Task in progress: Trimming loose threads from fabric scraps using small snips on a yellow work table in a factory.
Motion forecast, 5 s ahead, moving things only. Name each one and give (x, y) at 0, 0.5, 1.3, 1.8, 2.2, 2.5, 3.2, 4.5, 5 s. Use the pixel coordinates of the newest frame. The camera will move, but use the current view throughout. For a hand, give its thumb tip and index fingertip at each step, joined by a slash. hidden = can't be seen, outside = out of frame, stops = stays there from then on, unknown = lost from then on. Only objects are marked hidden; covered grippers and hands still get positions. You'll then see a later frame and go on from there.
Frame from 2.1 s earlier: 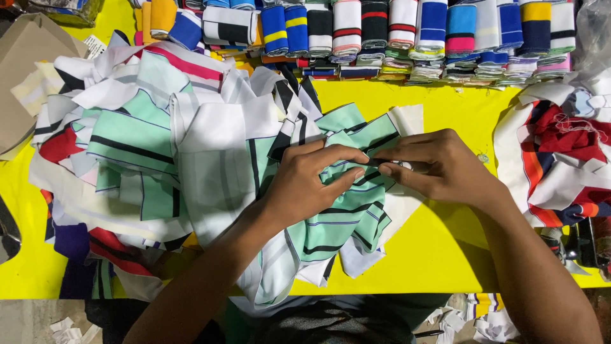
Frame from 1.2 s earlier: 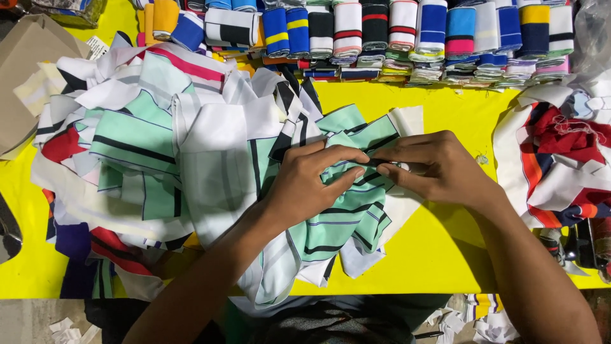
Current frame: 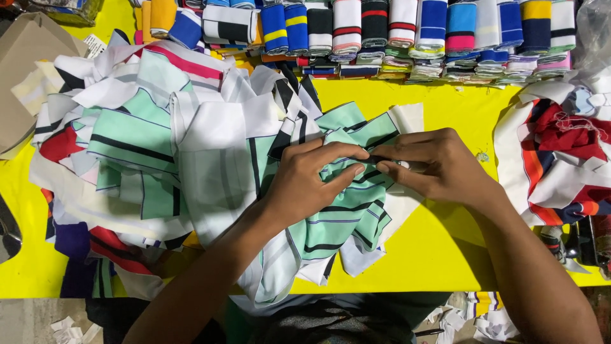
small metal thread snips: (387, 161) (386, 162) (387, 161) (423, 147) (417, 149) (425, 150) (428, 147) (413, 137) (411, 132)
left hand: (361, 164)/(368, 155) (361, 165)/(369, 155) (360, 164)/(370, 153) (342, 158)/(369, 156) (328, 169)/(366, 143) (326, 157)/(344, 142) (335, 150)/(363, 148) (362, 175)/(366, 162) (339, 155)/(364, 161)
right hand: (381, 167)/(364, 154) (379, 167)/(361, 154) (381, 166)/(363, 154) (394, 156)/(386, 136) (390, 169)/(390, 154) (399, 164)/(400, 166) (408, 153)/(400, 159) (396, 145)/(392, 151) (395, 139)/(394, 131)

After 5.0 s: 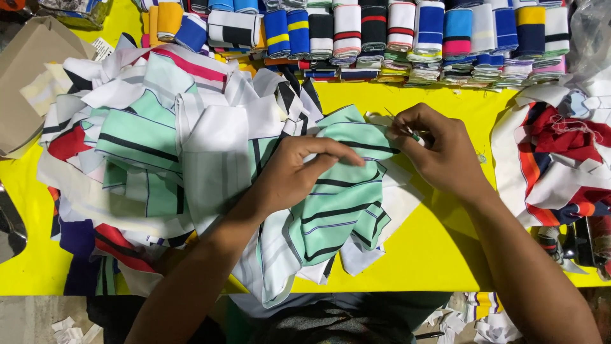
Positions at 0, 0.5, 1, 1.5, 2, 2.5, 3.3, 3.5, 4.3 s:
small metal thread snips: (409, 131) (403, 146) (376, 160) (382, 156) (381, 146) (385, 153) (387, 157) stops
left hand: (339, 152)/(362, 158) (355, 157)/(363, 151) (348, 153)/(361, 144) (350, 151)/(357, 145) (357, 157)/(360, 144) (351, 151)/(355, 141) (355, 157)/(362, 147) (358, 158)/(365, 148) (363, 164)/(369, 149)
right hand: (393, 138)/(392, 130) (383, 158)/(383, 139) (372, 172)/(364, 147) (379, 163)/(370, 147) (396, 142)/(373, 151) (386, 160)/(370, 150) (384, 168)/(365, 152) stops

